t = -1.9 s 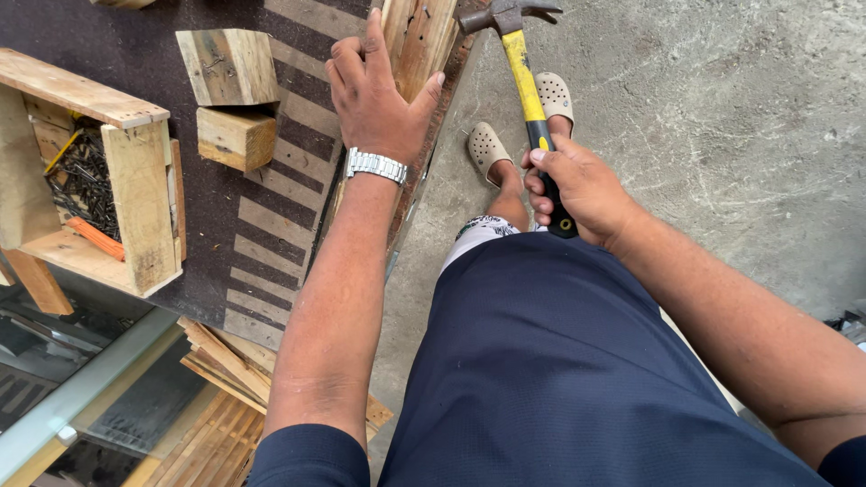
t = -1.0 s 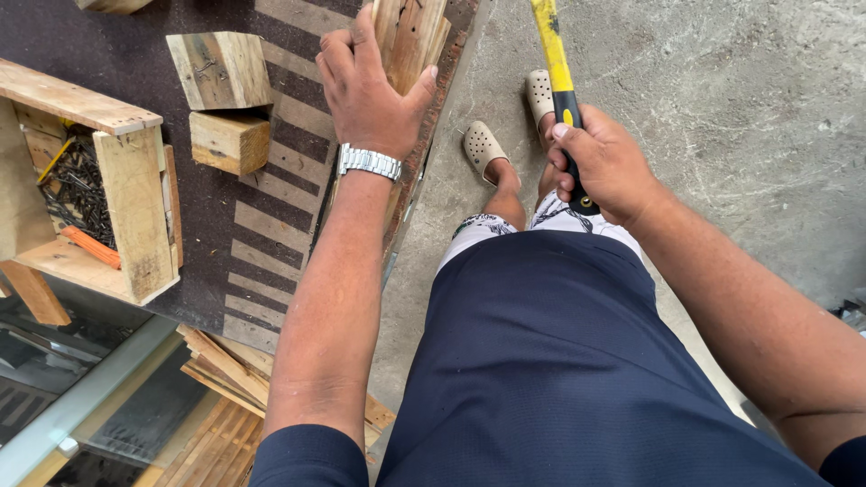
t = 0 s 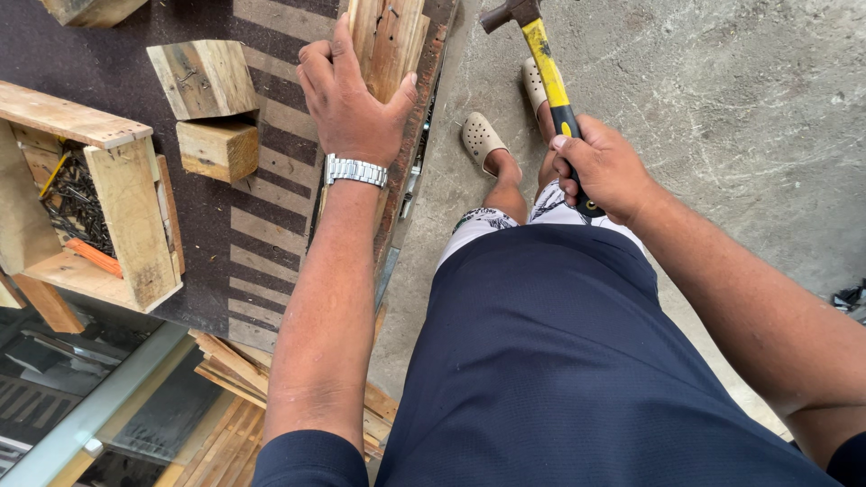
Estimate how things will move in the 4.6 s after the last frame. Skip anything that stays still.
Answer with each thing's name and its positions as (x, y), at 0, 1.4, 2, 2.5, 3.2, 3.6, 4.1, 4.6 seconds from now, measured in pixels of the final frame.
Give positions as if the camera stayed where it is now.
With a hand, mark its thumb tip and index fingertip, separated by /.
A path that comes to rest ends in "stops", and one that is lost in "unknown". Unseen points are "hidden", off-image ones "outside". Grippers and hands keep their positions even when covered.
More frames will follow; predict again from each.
claw hammer with yellow and black handle: (552, 87) (547, 89) (545, 94) (542, 96) (532, 30) (514, 22) (538, 28) outside
pale reddish-streaked plank with blocks: (383, 47) (383, 47) (384, 46) (384, 46) (396, 43) (394, 35) (395, 30) outside
left hand: (409, 80)/(339, 16) (407, 81)/(342, 16) (406, 81)/(341, 16) (407, 82)/(342, 17) (423, 72)/(343, 16) (423, 74)/(343, 14) (425, 74)/(343, 11) (432, 57)/outside
right hand: (555, 140)/(556, 147) (561, 145)/(567, 155) (560, 149)/(566, 160) (559, 148)/(566, 161) (551, 93)/(565, 68) (534, 78)/(551, 52) (540, 75)/(559, 49) (551, 88)/(570, 69)

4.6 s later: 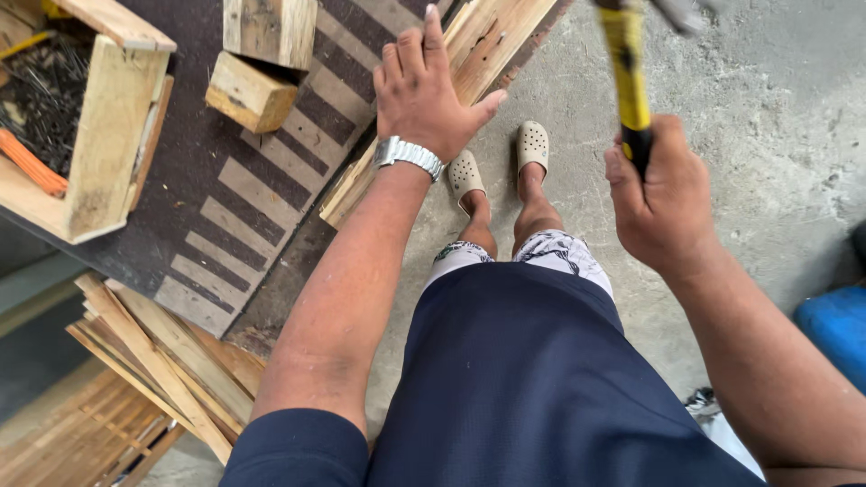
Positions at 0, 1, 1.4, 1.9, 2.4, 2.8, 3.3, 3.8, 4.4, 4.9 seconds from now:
claw hammer with yellow and black handle: (629, 88) (561, 96) (556, 110) (661, 120) (521, 106) (613, 129) (672, 183) (628, 183) (643, 188) (641, 185)
pale reddish-streaked plank with blocks: (490, 34) (497, 35) (501, 31) (498, 43) (475, 30) (481, 17) (476, 12) (490, 33) (485, 42) (478, 38)
left hand: (501, 95)/(423, 3) (500, 103)/(419, 1) (499, 103)/outside (494, 95)/(422, 2) (475, 97)/(413, 37) (460, 105)/(407, 56) (466, 93)/(420, 31) (475, 108)/(434, 52) (466, 100)/(427, 47) (421, 70)/(426, 53)
right hand: (611, 159)/(627, 149) (599, 139)/(607, 127) (593, 167)/(604, 149) (602, 144)/(618, 133) (555, 173)/(563, 163) (636, 204)/(636, 190) (708, 237)/(702, 221) (671, 215)/(665, 199) (681, 219)/(680, 209) (679, 216)/(678, 203)

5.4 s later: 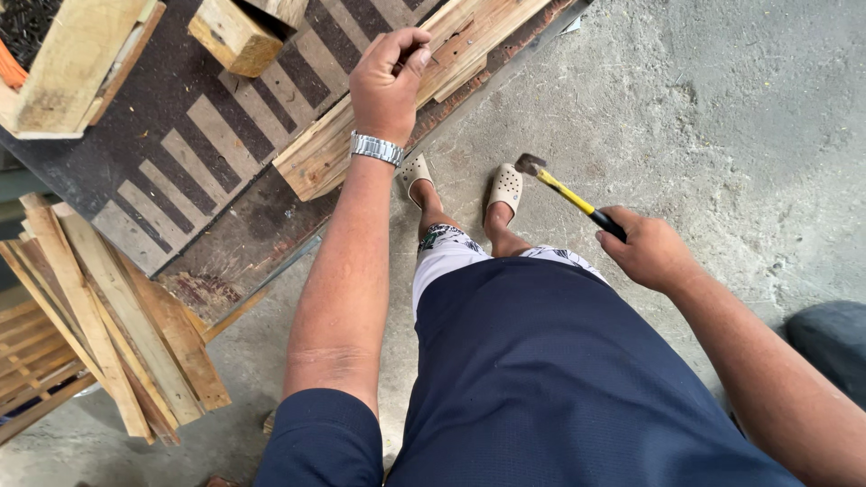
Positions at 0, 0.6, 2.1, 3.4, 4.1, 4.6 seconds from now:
claw hammer with yellow and black handle: (571, 198) (537, 144) (488, 86) (476, 45) (464, 81) (473, 77)
pale reddish-streaked plank with blocks: (453, 34) (446, 38) (430, 49) (439, 44) (440, 44) (449, 40)
left hand: (429, 49)/(429, 35) (414, 47)/(415, 42) (336, 62)/(335, 51) (335, 61)/(342, 86) stops
right hand: (600, 236)/(602, 220) (565, 197)/(574, 173) (524, 145)/(533, 119) (529, 115)/(543, 106) (519, 113)/(538, 106) (510, 134)/(525, 119)

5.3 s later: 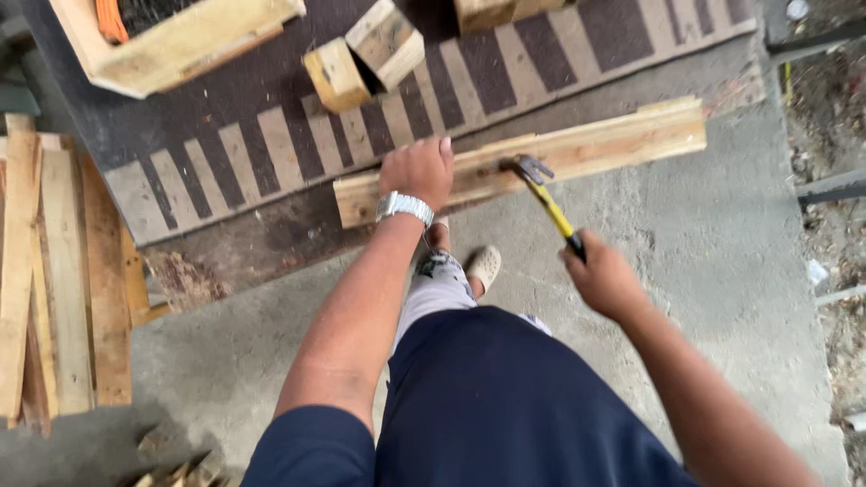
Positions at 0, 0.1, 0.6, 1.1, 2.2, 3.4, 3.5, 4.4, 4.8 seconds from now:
claw hammer with yellow and black handle: (553, 212) (552, 214) (731, 201) (569, 148) (521, 118) stops
pale reddish-streaked plank with blocks: (524, 164) (525, 161) (521, 98) outside outside outside outside outside outside
left hand: (450, 142)/(441, 158) (466, 152)/(442, 155) (438, 156)/(408, 113) outside outside outside outside outside outside
right hand: (567, 254)/(581, 256) (561, 253)/(574, 256) (683, 212)/(683, 219) (583, 158)/(597, 142) outside outside outside outside outside

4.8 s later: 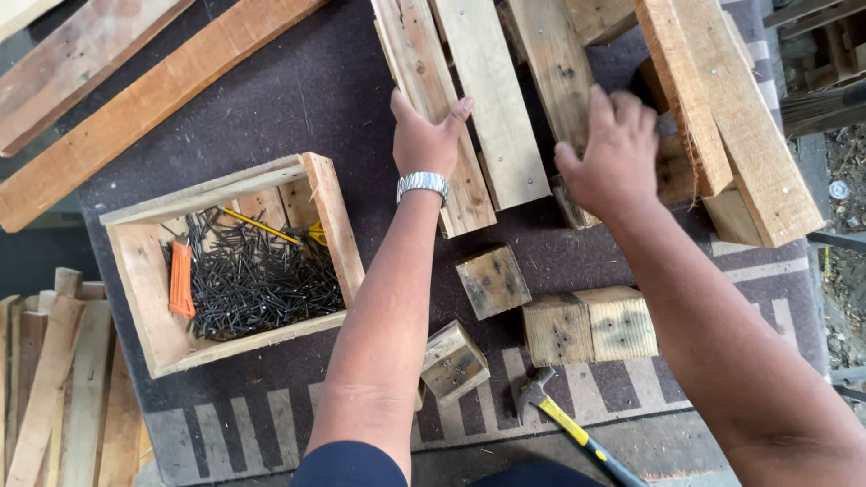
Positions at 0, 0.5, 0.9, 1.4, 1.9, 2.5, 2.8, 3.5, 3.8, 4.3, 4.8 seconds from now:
pale reddish-streaked plank with blocks: (429, 92) (420, 77) (428, 88) (433, 114) stops
orange-brown plank with blocks: (674, 68) (654, 25) (684, 23) (541, 59) (347, 91) (363, 109) (357, 104) (336, 94) (329, 90) (343, 114) (350, 125)
light tan plank with blocks: (737, 101) (737, 101) (737, 101) (737, 101) (737, 101) (737, 101) (737, 101) (670, 74) (599, 68) (607, 77) (768, 121)
left hand: (475, 99)/(393, 88) (474, 99)/(385, 70) (465, 101)/(388, 76) (349, 229)/(342, 185) (375, 175)/(323, 153) (403, 167)/(320, 140) (417, 184)/(321, 155) (419, 192)/(337, 174) (419, 193)/(339, 174) (423, 191)/(337, 172) (414, 197)/(314, 182)
right hand: (560, 151)/(596, 92) (661, 128)/(705, 53) (698, 122)/(718, 47) (532, 221)/(544, 136) (389, 245)/(386, 183) (430, 224)/(475, 152) (563, 203)/(597, 144) (682, 194)/(756, 131) (611, 154)/(680, 83) (609, 167)/(671, 99) (768, 251)/(838, 199)

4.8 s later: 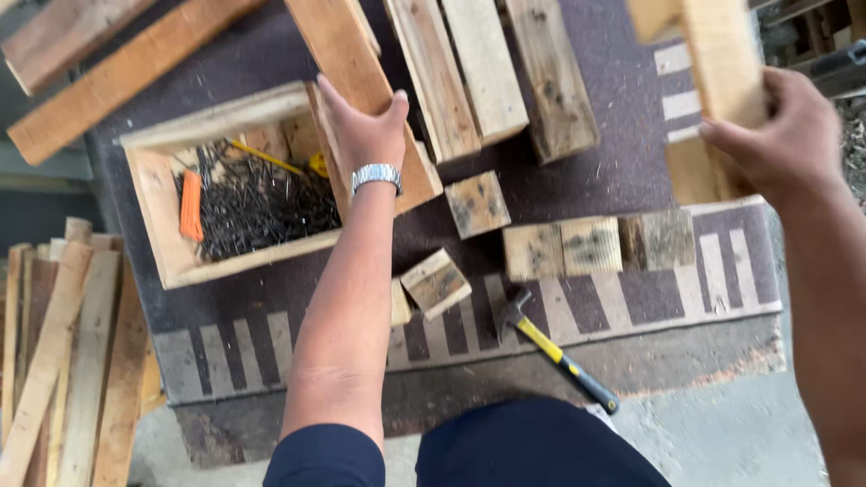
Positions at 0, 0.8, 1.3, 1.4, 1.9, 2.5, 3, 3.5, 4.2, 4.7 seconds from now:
orange-brown plank with blocks: (345, 54) outside (280, 443) (285, 440) (296, 420) (317, 408) (375, 428) (383, 454) outside (700, 389)
light tan plank with blocks: (721, 47) (500, 398) (296, 455) (298, 448) (288, 438) (287, 434) (337, 463) (360, 465) outside outside
left hand: (399, 91)/(310, 71) outside (379, 440)/(320, 473) (375, 441)/(322, 465) (384, 437)/(345, 440) (394, 436)/(380, 412) (461, 437)/(453, 410) (455, 441)/(451, 419) outside/(437, 485) (782, 425)/(712, 347)
right hand: (704, 129)/(761, 78) (605, 453)/(605, 374) (401, 418)/(385, 366) (395, 414)/(382, 361) (392, 413)/(389, 376) (371, 404)/(360, 363) (428, 419)/(403, 373) (442, 417)/(454, 369) outside/(493, 461) outside

